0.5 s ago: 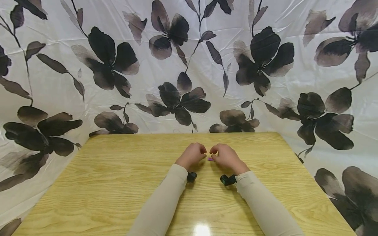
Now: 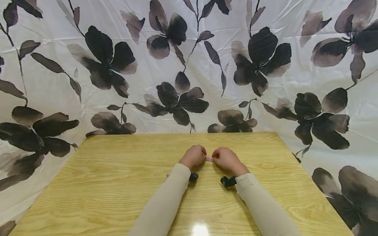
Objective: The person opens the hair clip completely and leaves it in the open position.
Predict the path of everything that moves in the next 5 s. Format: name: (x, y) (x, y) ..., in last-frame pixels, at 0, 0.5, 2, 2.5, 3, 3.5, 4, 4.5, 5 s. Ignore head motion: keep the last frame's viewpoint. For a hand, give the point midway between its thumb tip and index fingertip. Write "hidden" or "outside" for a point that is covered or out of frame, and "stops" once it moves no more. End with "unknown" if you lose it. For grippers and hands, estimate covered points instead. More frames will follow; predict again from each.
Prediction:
pink-purple hair clip: (210, 160) (210, 160) (209, 159) (206, 156) (201, 155) (197, 155) (193, 156) (189, 158) (188, 159)
left hand: (200, 155) (202, 156) (201, 157) (197, 154) (192, 154) (189, 156) (185, 157) (181, 158) (179, 160)
right hand: (207, 157) (208, 159) (207, 159) (204, 156) (200, 154) (195, 155) (191, 156) (187, 158) (185, 159)

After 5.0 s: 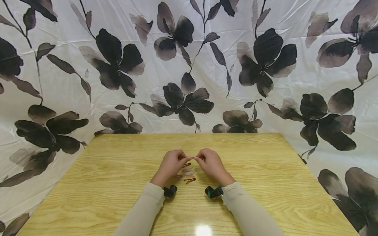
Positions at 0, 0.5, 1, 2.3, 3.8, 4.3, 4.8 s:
pink-purple hair clip: (193, 158) (192, 159) (192, 158) (188, 159) (174, 166) (173, 169) (173, 170)
left hand: (184, 159) (182, 160) (183, 161) (180, 160) (165, 167) (164, 170) (164, 171)
right hand: (190, 158) (190, 159) (190, 159) (187, 160) (174, 165) (173, 168) (173, 170)

